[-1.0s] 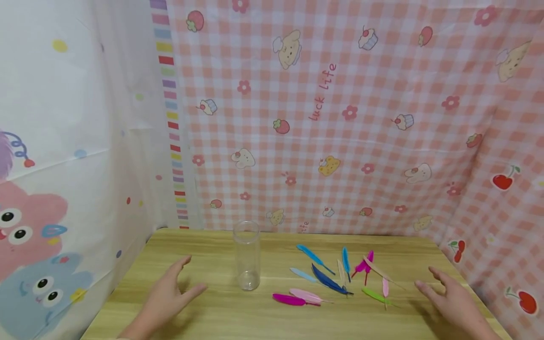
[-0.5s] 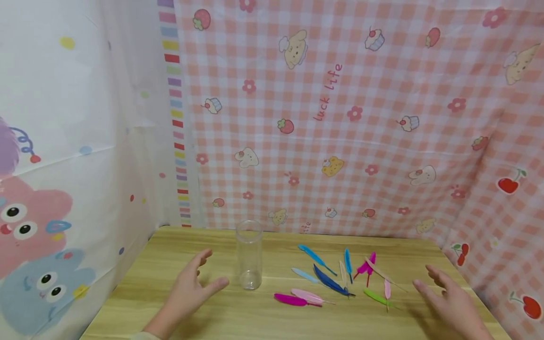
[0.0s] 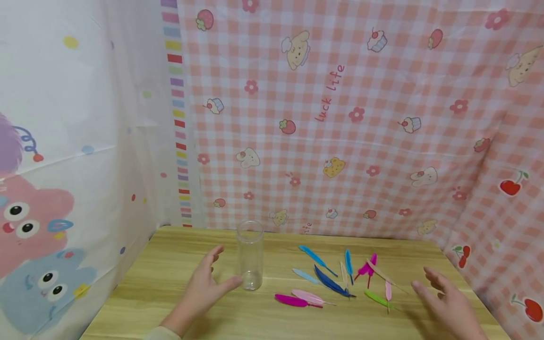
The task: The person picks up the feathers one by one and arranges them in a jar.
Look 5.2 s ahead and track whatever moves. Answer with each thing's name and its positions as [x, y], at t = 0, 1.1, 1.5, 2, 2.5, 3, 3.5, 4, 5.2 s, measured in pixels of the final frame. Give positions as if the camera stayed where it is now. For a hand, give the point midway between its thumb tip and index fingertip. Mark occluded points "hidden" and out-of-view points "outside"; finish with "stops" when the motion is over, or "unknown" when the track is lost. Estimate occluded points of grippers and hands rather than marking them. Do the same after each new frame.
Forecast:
magenta feather: [293, 301] [293, 301] [293, 301] [293, 301] [293, 301] [293, 301] [283, 299] [281, 284] hidden
left hand: [234, 256] [252, 249] [253, 243] stops
right hand: [411, 269] [394, 272] [381, 271] [366, 269] [343, 278] [291, 289] [279, 291] [280, 280] [268, 215]

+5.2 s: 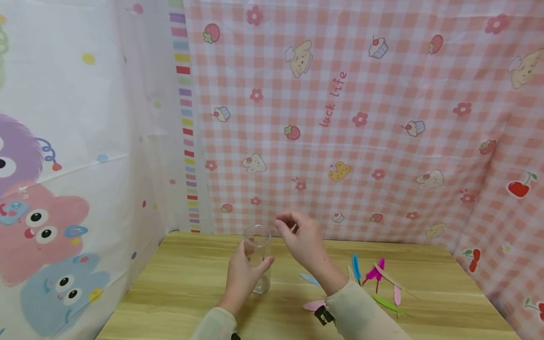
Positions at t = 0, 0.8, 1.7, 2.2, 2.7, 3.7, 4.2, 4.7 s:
right hand: [274, 219] [294, 238] [296, 260] [296, 283] [301, 291] [305, 297] [303, 299] [304, 303]

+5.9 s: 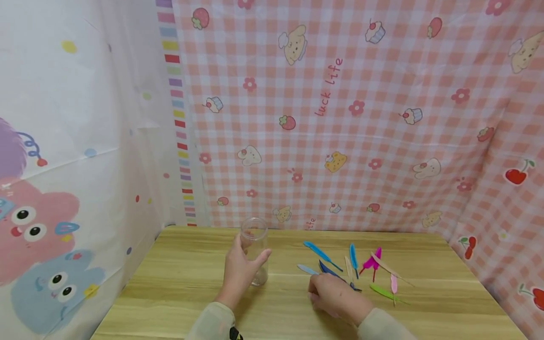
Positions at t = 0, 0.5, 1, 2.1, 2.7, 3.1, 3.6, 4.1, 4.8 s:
large pale pink feather: hidden hidden [297, 235] [258, 230] [257, 250] stops
right hand: [307, 291] [301, 281] [286, 220] [261, 212] [307, 250] [308, 268] stops

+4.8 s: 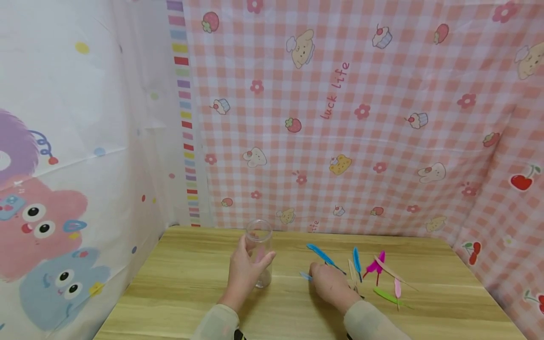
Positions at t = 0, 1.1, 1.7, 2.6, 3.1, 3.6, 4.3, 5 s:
pale blue feather: [306, 276] [291, 208] [261, 254] stops
dark blue feather: [338, 281] [338, 281] [338, 281] [338, 281] [331, 274] [328, 272] [328, 273] [332, 281]
right hand: [311, 273] [286, 209] [270, 221] [330, 269] [325, 271] [324, 271] [323, 272] [319, 267]

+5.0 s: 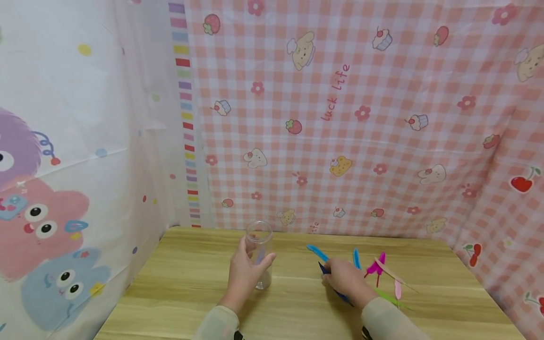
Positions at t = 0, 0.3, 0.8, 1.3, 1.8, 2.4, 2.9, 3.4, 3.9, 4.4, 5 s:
dark blue feather: [332, 282] [315, 242] [281, 210] [257, 261] stops
long bright blue feather: [321, 255] [321, 255] [321, 255] [321, 255] [321, 255] [316, 259] [302, 274] [304, 247] [285, 205] [268, 231] [253, 256]
right hand: [319, 268] [301, 228] [280, 202] [280, 217] [330, 251] [316, 258] [303, 271] [299, 242] [287, 205] [273, 216] [312, 223]

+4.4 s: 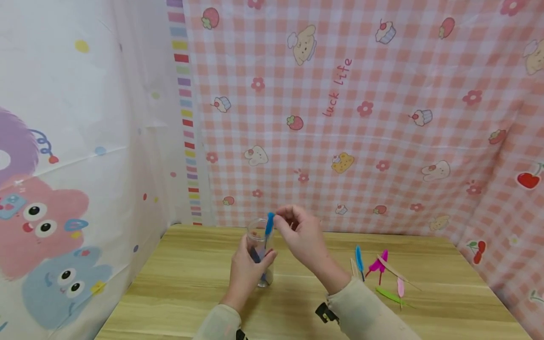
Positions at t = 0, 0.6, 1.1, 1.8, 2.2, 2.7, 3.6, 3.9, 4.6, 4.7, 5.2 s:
long bright blue feather: [269, 230] [254, 254] stops
long tan feather: [394, 271] [394, 271] [394, 271] [386, 266] [393, 265] [341, 224] hidden hidden hidden hidden hidden
small pale pink feather: [400, 287] [400, 287] [400, 287] [400, 287] [400, 287] [400, 287] [400, 287] [400, 287] [400, 286] [397, 284] [391, 276]
right hand: [274, 214] [313, 221] [400, 254] [380, 264] [381, 252] [333, 222] [279, 214] [317, 223] [391, 275] [387, 275] [380, 267]

